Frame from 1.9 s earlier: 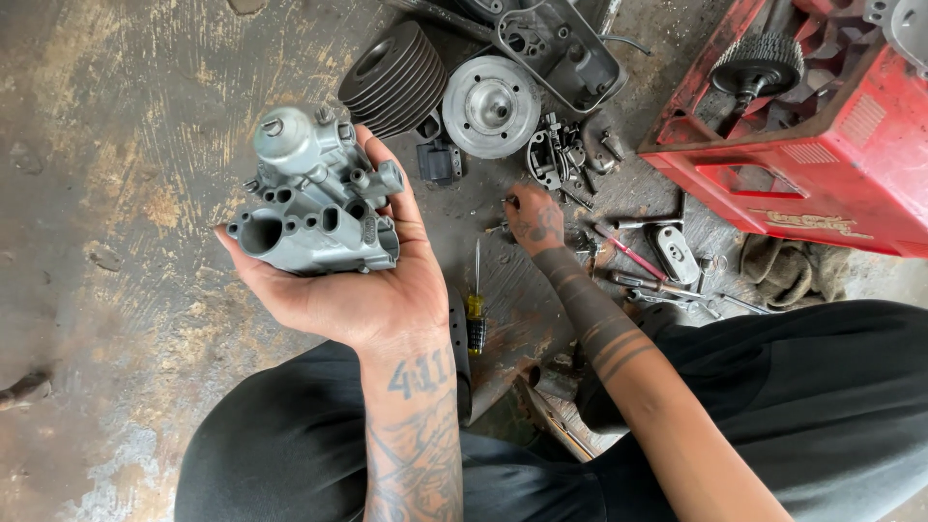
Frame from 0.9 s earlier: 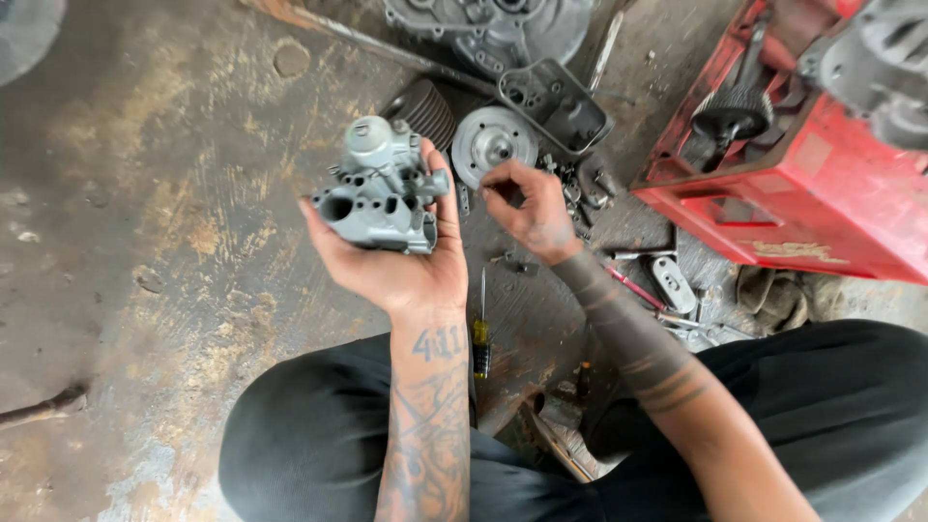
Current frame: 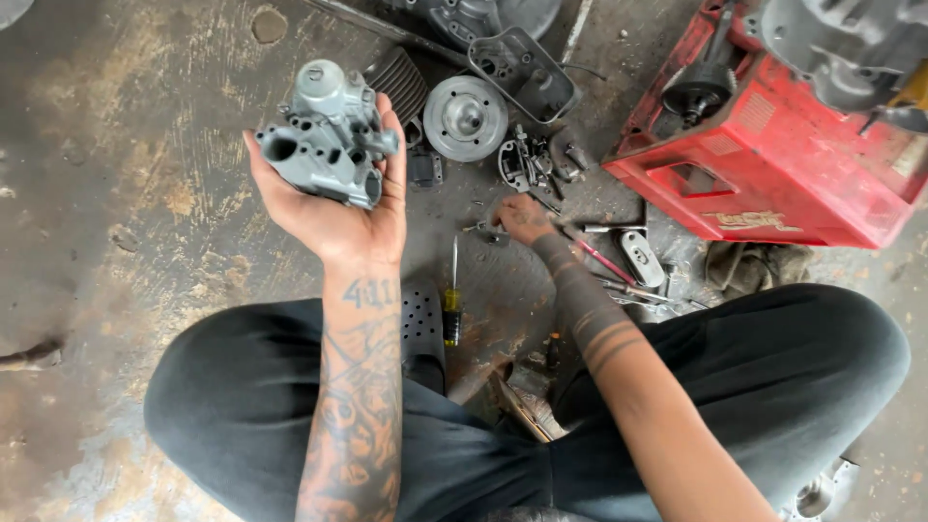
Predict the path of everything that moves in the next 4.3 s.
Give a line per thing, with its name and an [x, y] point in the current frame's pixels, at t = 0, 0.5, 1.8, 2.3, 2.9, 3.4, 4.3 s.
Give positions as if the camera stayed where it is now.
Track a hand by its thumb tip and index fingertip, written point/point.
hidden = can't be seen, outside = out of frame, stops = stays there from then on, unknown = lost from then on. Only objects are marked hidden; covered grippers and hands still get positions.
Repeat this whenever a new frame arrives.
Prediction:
grey metal carburetor body: [325, 139] [345, 117] [500, 180] [509, 186] [511, 188] [517, 193] [519, 192]
small metal plunger valve with nut: [483, 228] hidden [593, 236] [588, 222] [597, 222] [600, 231] [599, 235]
left hand: [254, 143]/[319, 84] [268, 116]/[335, 64] [431, 133]/[518, 131] [425, 137]/[497, 120] [431, 151]/[507, 130] [436, 151]/[536, 140] [454, 156]/[545, 152]
right hand: [501, 214]/[495, 225] [485, 225]/[488, 214] [600, 261]/[613, 228] [592, 245]/[610, 215] [586, 242]/[594, 224] [575, 242]/[595, 224] [583, 235]/[600, 214]

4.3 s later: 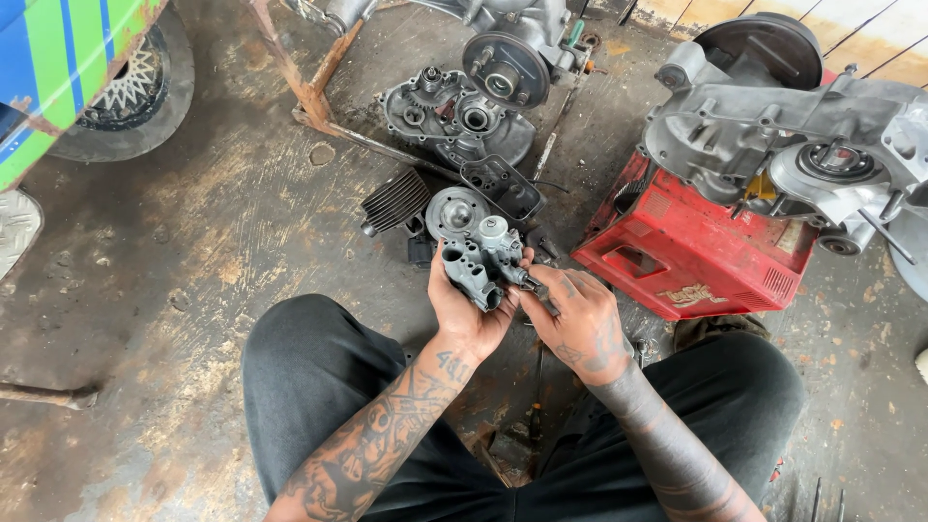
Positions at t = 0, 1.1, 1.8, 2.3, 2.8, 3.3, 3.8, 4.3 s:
grey metal carburetor body: [481, 262] [461, 259] [478, 264] [474, 261] [471, 259] [473, 262] stops
small metal plunger valve with nut: [529, 284] [509, 266] [523, 279] stops
left hand: [435, 232]/[501, 237] [417, 235]/[467, 232] [436, 241]/[479, 242] [434, 238]/[479, 241] [427, 233]/[475, 236] [431, 235]/[484, 238] [419, 233]/[465, 231] [421, 243]/[460, 224]
right hand: [518, 284]/[527, 266] [551, 307]/[523, 280] [561, 263]/[559, 244] [550, 261]/[547, 259] [539, 278]/[539, 261] [517, 283]/[516, 268] [516, 283]/[523, 274] [523, 281]/[525, 272]

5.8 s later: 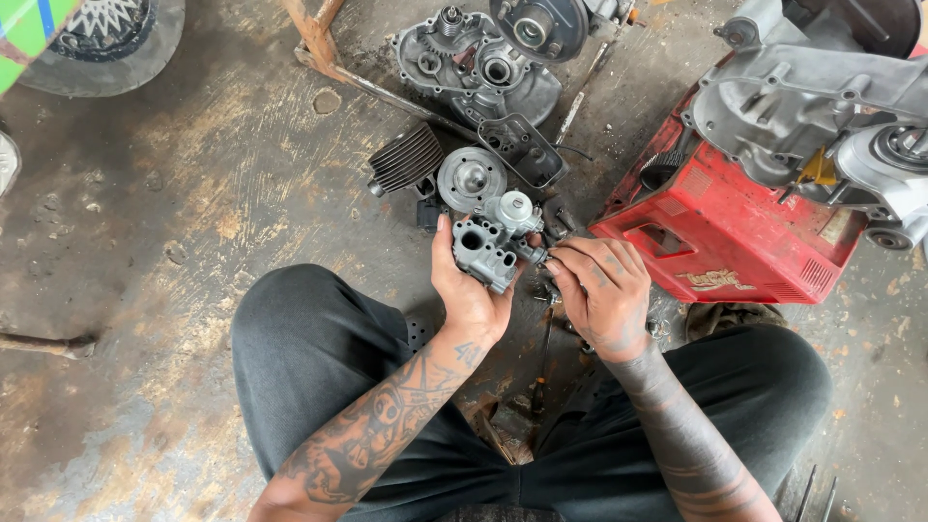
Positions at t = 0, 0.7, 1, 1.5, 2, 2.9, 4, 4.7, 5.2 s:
right hand: [551, 256]/[551, 251] [545, 260]/[550, 255] [548, 260]/[554, 245] [548, 257]/[552, 253] [548, 257]/[553, 256] [540, 258]/[550, 257] stops

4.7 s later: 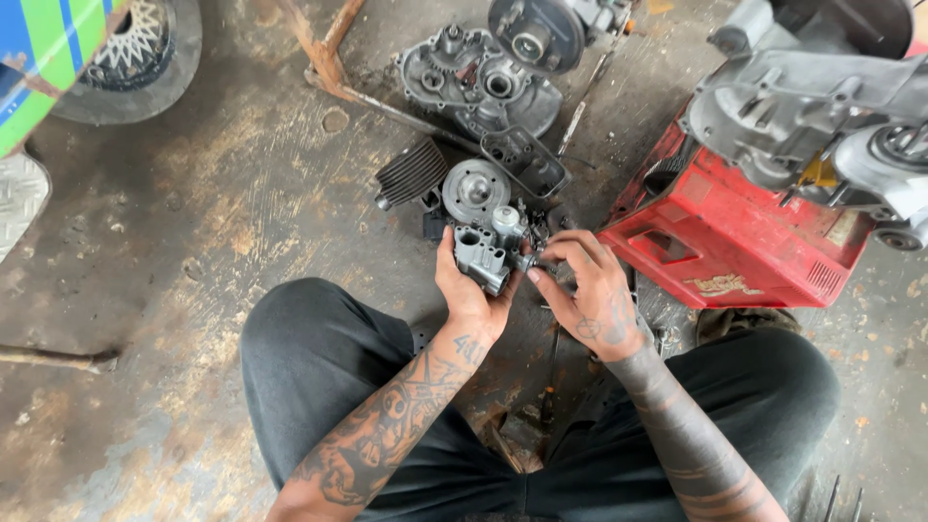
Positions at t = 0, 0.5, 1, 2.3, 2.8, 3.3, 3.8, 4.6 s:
grey metal carburetor body: [489, 249] [492, 250] [490, 248] [489, 250] [411, 217] [327, 209] [385, 208] [400, 223]
screwdriver with yellow and black handle: hidden hidden hidden hidden [455, 353] [478, 319] [556, 276] [539, 324]
small metal plunger valve with nut: [531, 264] [532, 263] [531, 261] [527, 266] [471, 249] [398, 227] [442, 234] [455, 246]
left hand: [441, 218]/[482, 220] [445, 217]/[485, 220] [443, 215]/[484, 217] [441, 213]/[478, 216] [344, 185]/[388, 176] [249, 201]/[319, 159] [321, 190]/[391, 163] [332, 188]/[394, 177]
right hand: [530, 270]/[542, 259] [534, 264]/[544, 259] [531, 264]/[547, 262] [525, 274]/[536, 270] [486, 329]/[491, 303] [470, 334]/[482, 319] [548, 288]/[533, 239] [528, 341]/[518, 296]

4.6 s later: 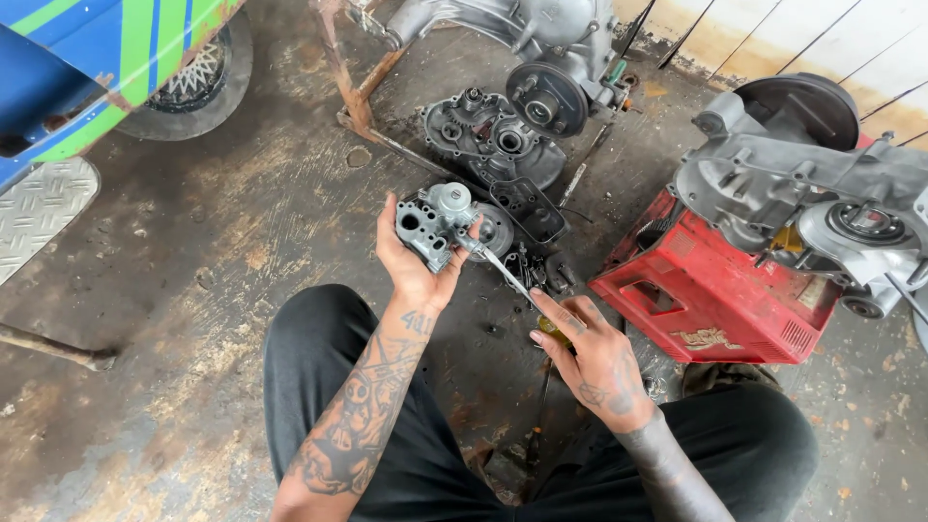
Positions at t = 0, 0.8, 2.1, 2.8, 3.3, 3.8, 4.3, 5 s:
grey metal carburetor body: [434, 225] [456, 231] [453, 230] [461, 234] [471, 240] [480, 244] [483, 245] [491, 252]
screwdriver with yellow and black handle: [545, 319] [556, 329] [555, 327] [557, 337] [560, 335] [555, 326] [557, 326] [568, 359]
small metal plunger valve with nut: [477, 249] [489, 259] [488, 257] [490, 259] [497, 267] [507, 272] [510, 271] [518, 280]
left hand: [384, 187]/[433, 187] [411, 189]/[451, 191] [408, 193]/[452, 187] [417, 196]/[461, 190] [433, 202]/[474, 197] [442, 207]/[480, 203] [445, 211]/[478, 207] [450, 218]/[489, 211]
right hand: [533, 335]/[529, 294] [540, 355]/[546, 296] [548, 332]/[536, 322] [560, 325]/[541, 321] [541, 332]/[543, 327] [549, 317]/[542, 315] [536, 317]/[542, 323] [553, 315]/[548, 335]

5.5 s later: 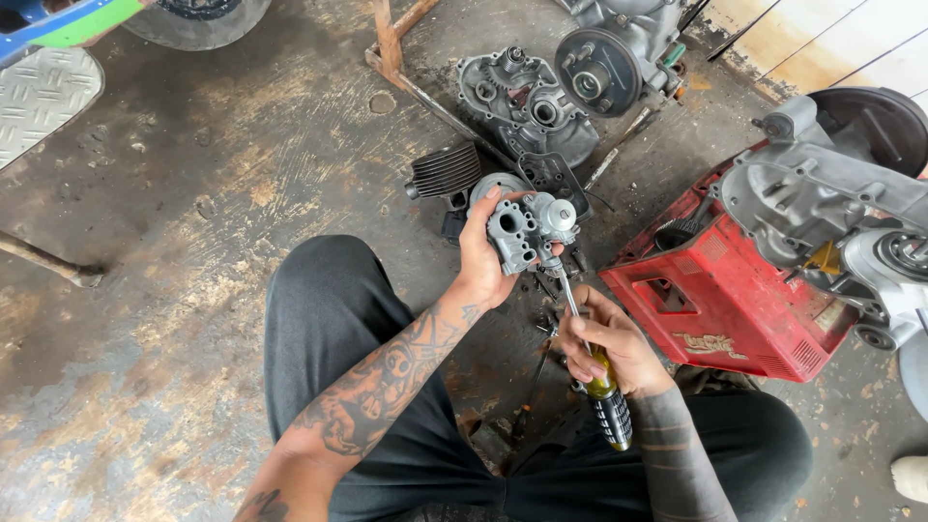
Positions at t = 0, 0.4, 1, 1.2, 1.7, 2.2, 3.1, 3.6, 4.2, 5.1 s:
grey metal carburetor body: [529, 231] [531, 233] [527, 228] [527, 222] [531, 230] [533, 230] [531, 239] [539, 243] stops
screwdriver with yellow and black handle: [593, 362] [571, 356] [574, 332] [581, 345] [568, 309] [583, 349] [582, 319] [594, 358] [585, 362] [584, 355]
left hand: [495, 183]/[536, 188] [498, 186]/[534, 194] [505, 186]/[528, 194] [502, 180]/[529, 188] [503, 188]/[533, 195] [507, 185]/[535, 194] [499, 192]/[529, 201] [507, 198]/[545, 206] [504, 201]/[544, 204] [512, 206]/[544, 205]
right hand: [576, 320]/[567, 312] [560, 309]/[556, 321] [567, 297]/[549, 308] [572, 292]/[548, 303] [566, 287]/[555, 306] [571, 290]/[559, 291] [570, 291]/[572, 303] [579, 295]/[567, 313] [567, 304]/[568, 302] [569, 302]/[570, 300]

